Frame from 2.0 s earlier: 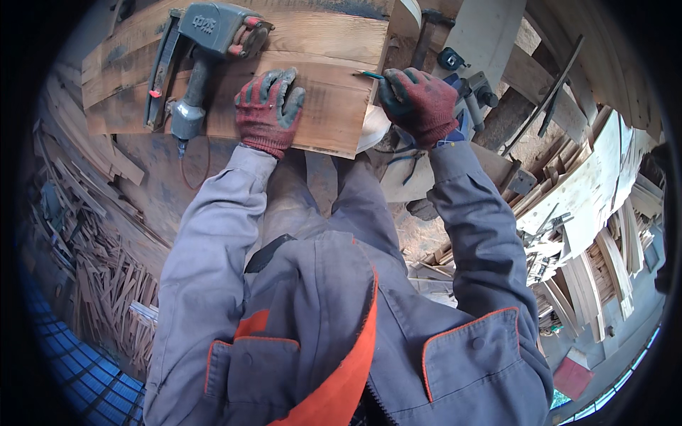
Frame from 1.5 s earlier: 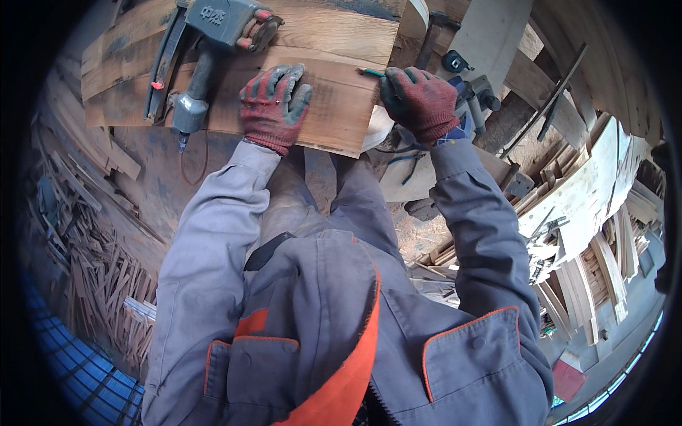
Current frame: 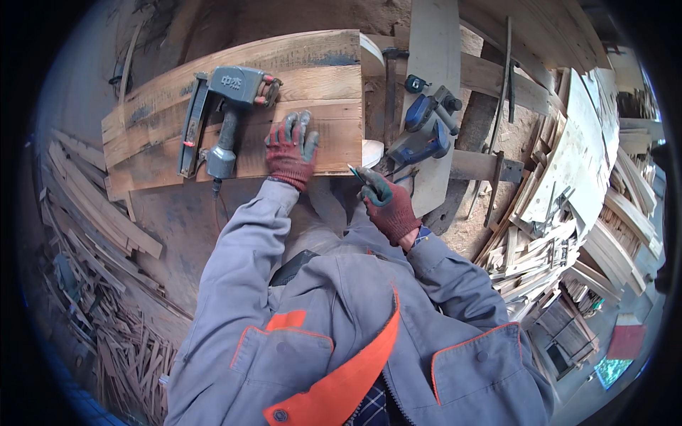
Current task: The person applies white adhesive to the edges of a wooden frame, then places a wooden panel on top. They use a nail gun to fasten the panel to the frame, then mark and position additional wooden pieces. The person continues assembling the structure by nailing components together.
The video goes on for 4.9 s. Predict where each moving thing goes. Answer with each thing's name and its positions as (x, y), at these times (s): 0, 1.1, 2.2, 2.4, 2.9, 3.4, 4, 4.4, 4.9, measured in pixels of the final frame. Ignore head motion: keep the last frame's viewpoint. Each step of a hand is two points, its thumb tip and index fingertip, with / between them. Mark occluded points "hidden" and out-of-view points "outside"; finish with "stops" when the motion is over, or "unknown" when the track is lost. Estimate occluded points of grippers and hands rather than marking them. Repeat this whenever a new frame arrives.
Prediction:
green pencil: (356, 174) (463, 177) hidden hidden hidden hidden hidden hidden (375, 271)
long pale wooden strip: (503, 87) (503, 87) (510, 52) (531, 45) (553, 158) (528, 308) (353, 238) (338, 195) (331, 164)
left hand: (318, 144)/(312, 122) (305, 130)/(297, 104) (316, 131)/(299, 106) (318, 130)/(301, 104) (322, 121)/(308, 94) (466, 237)/(461, 214) (365, 137)/(351, 136) (335, 113)/(326, 79) (327, 114)/(324, 84)
right hand: (363, 198)/(359, 173) (470, 177)/(466, 172) (498, 76)/(504, 70) (526, 54)/(529, 46) unknown

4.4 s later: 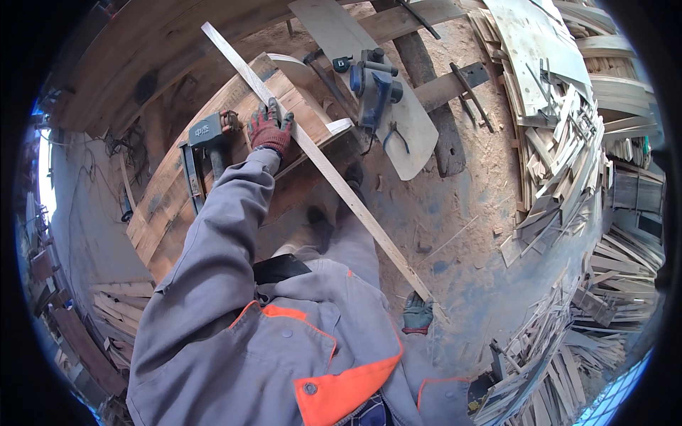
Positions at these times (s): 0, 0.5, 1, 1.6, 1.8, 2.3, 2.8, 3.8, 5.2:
green pencil: hidden (407, 216) hidden hidden hidden hidden (368, 163) hidden hidden
long pale wooden strip: (320, 160) (307, 147) (295, 122) (290, 116) (289, 117) (289, 117) (291, 119) (266, 99) (269, 43)
left hand: (290, 116)/(269, 100) (285, 121)/(270, 103) (288, 123)/(273, 105) (290, 125)/(274, 106) (290, 125)/(274, 106) (290, 125)/(275, 106) (291, 124)/(276, 106) (299, 125)/(281, 107) (276, 220)/(270, 205)
right hand: (432, 299)/(428, 290) (385, 234)/(396, 220) (361, 232)/(369, 215) (360, 230)/(366, 214) (362, 232)/(367, 216) (362, 233)/(367, 216) (379, 176)/(374, 167) (265, 76)/(262, 66) (395, 170)/(399, 158)

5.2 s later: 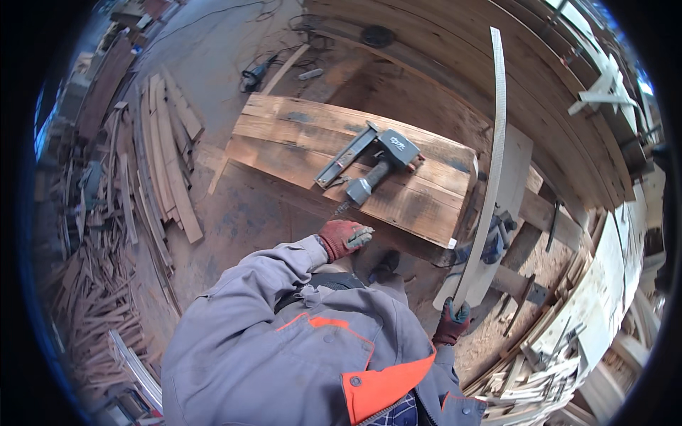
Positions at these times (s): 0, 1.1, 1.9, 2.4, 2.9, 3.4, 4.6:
long pale wooden strip: (496, 170) (306, 172) (302, 146) (300, 142) (275, 144) (279, 158) (277, 145)
tan wooden slat: (267, 88) (267, 88) (267, 88) (267, 88) (259, 118) (255, 122) (199, 161)
left hand: (361, 244)/(367, 231) (236, 247)/(234, 241) (248, 135)/(255, 134) (269, 136)/(278, 142) (239, 146)/(237, 143) (243, 137)/(241, 130) (177, 164)/(178, 167)
right hand: (447, 302)/(456, 298) (310, 291)/(320, 286) (253, 261)/(263, 261) (226, 249)/(236, 250) (232, 221)/(240, 221) (224, 227)/(234, 229) (229, 213)/(239, 215)

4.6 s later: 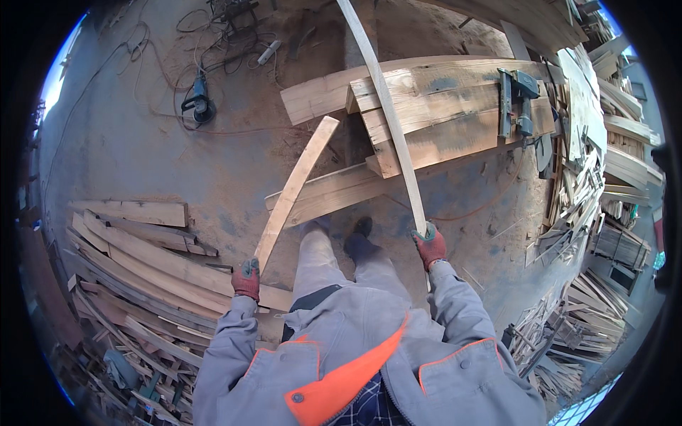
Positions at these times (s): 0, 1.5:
long pale wooden strip: (396, 128) (385, 116)
tan wooden slat: (272, 229) (254, 190)
left hand: (254, 260)/(252, 262) (365, 150)/(348, 150)
right hand: (413, 232)/(423, 224) (390, 144)/(399, 131)

